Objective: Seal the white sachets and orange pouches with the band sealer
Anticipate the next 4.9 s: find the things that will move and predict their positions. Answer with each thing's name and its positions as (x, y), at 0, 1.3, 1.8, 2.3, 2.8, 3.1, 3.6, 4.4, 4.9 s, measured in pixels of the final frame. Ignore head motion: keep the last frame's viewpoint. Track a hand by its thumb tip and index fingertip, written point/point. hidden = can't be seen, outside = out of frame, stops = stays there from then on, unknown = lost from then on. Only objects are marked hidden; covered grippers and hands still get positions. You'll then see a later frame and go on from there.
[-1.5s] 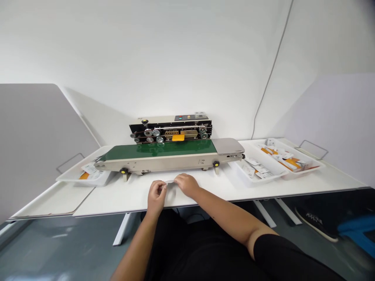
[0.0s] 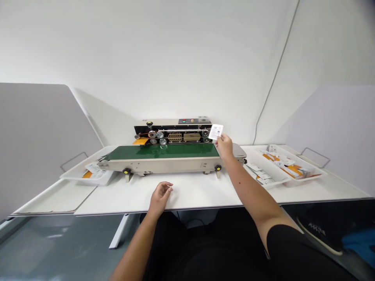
white sachet: (216, 132) (144, 142) (144, 142) (144, 142) (144, 142) (144, 142) (144, 142) hidden hidden
white sachet: hidden (167, 204) (169, 207) (178, 190) (173, 184) (179, 180) (201, 151) (210, 139) (201, 141)
left hand: (171, 188)/(170, 185) (158, 189)/(158, 189) (164, 186)/(164, 186) (172, 189)/(172, 188) (168, 186)/(167, 187) (172, 188)/(171, 188) (171, 190)/(172, 190) (168, 194)/(172, 193) (169, 193)/(172, 193)
right hand: (216, 138)/(215, 136) (164, 217)/(158, 200) (168, 217)/(161, 207) (174, 189)/(174, 184) (176, 186)/(176, 181) (178, 181)/(178, 179) (203, 150)/(205, 151) (213, 142)/(215, 137) (203, 141)/(207, 138)

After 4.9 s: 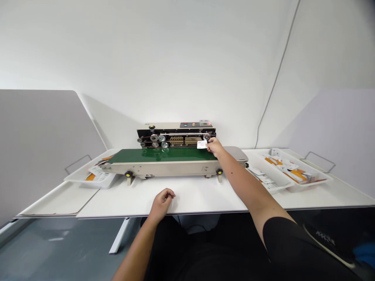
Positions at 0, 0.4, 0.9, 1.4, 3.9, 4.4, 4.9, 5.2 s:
white sachet: (202, 144) (193, 150) (175, 150) (175, 150) hidden hidden hidden hidden
right hand: (204, 145)/(209, 141) (198, 146)/(202, 144) (226, 146)/(226, 142) (256, 157)/(258, 151) unknown

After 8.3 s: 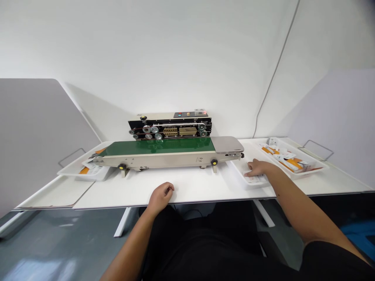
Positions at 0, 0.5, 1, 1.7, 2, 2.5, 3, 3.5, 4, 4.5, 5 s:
bunch of white sachets and orange pouches: (255, 176) (254, 174) (252, 173) (252, 174) (253, 174) (254, 176) (252, 175) (253, 176) (252, 169) (203, 179) (179, 190)
left hand: (170, 191)/(173, 191) (170, 190)/(173, 190) (170, 190)/(173, 190) (170, 190)/(173, 191) (170, 190)/(173, 191) (170, 190)/(173, 191) (170, 190)/(174, 191) (170, 190)/(174, 191) (171, 190)/(174, 191) (172, 189)/(174, 186) (178, 195)/(181, 178)

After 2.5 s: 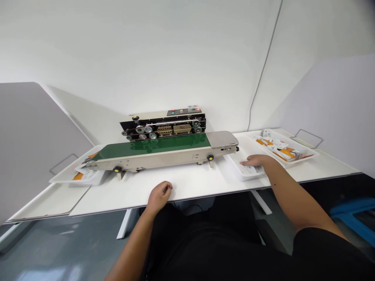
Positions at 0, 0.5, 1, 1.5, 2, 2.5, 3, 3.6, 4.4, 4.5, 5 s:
bunch of white sachets and orange pouches: (250, 168) (248, 167) (248, 169) (247, 162) (200, 175) (177, 188) (181, 185) stops
left hand: (168, 189)/(172, 189) (169, 189)/(172, 189) (169, 189)/(172, 189) (170, 189)/(172, 189) (171, 187)/(173, 185) (177, 193)/(179, 176) stops
right hand: (240, 165)/(248, 163) (237, 166)/(233, 162) (241, 171)/(233, 167) (245, 161)/(242, 155) (208, 179)/(202, 175) (182, 194)/(171, 189) (241, 164)/(243, 165) (258, 180)/(252, 175) (254, 174)/(248, 171) (255, 172)/(248, 169) (211, 177)/(202, 176)

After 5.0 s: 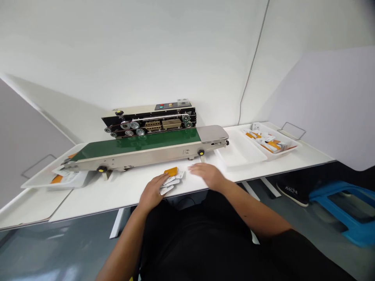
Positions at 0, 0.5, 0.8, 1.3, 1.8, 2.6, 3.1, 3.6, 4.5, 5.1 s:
translucent white plastic tray: (240, 150) (234, 158) (237, 155) (241, 154) (251, 154) (288, 154) (328, 112) (320, 123) (304, 130) (276, 136)
white tray of orange and white pouches: (267, 140) (267, 140) (267, 140) (267, 140) (267, 140) (267, 140) (267, 140) (267, 140) (261, 140) (246, 147)
right hand: (201, 173)/(192, 173) (213, 176)/(211, 168) (233, 171)/(234, 162) (230, 167)/(234, 173) (247, 175)/(253, 184) (319, 171)/(338, 180) (318, 128)/(323, 133) (307, 136)/(307, 139) (301, 138)/(297, 138) (277, 146)/(274, 143)

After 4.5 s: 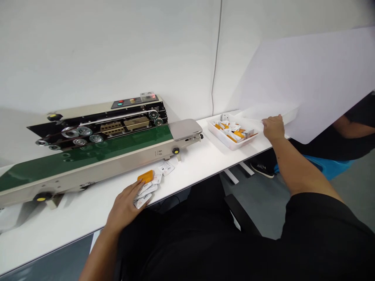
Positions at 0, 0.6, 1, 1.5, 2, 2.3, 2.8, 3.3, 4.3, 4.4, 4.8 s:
bunch of white sachets and orange pouches: (147, 188) (147, 188) (146, 190) (145, 190) (144, 189) (144, 185) (145, 186) (150, 167) (148, 160) (147, 161) (145, 162)
translucent white plastic tray: (265, 117) (245, 125) (248, 128) stops
white tray of orange and white pouches: (232, 131) (220, 140) stops
white sachet: hidden hidden hidden hidden hidden hidden hidden (160, 180) (181, 127) (178, 125) (166, 122)
orange pouch: (146, 177) (146, 178) (146, 179) (144, 179) (143, 178) (143, 179) (149, 178) (151, 176) (156, 171) stops
left hand: (147, 199)/(145, 182) (149, 199)/(146, 183) (149, 201)/(146, 183) (150, 202)/(145, 183) (147, 198)/(144, 182) (141, 199)/(145, 185) (146, 201)/(146, 184) (150, 177)/(156, 173) stops
right hand: (264, 124)/(261, 125) (246, 134)/(244, 132) (248, 137)/(246, 134) (250, 142)/(254, 132) (170, 192)/(157, 186) (155, 196)/(144, 183) (159, 186)/(147, 184) (162, 175)/(150, 171) (182, 126)/(186, 118) (180, 124)/(181, 121) (169, 122)/(165, 123)

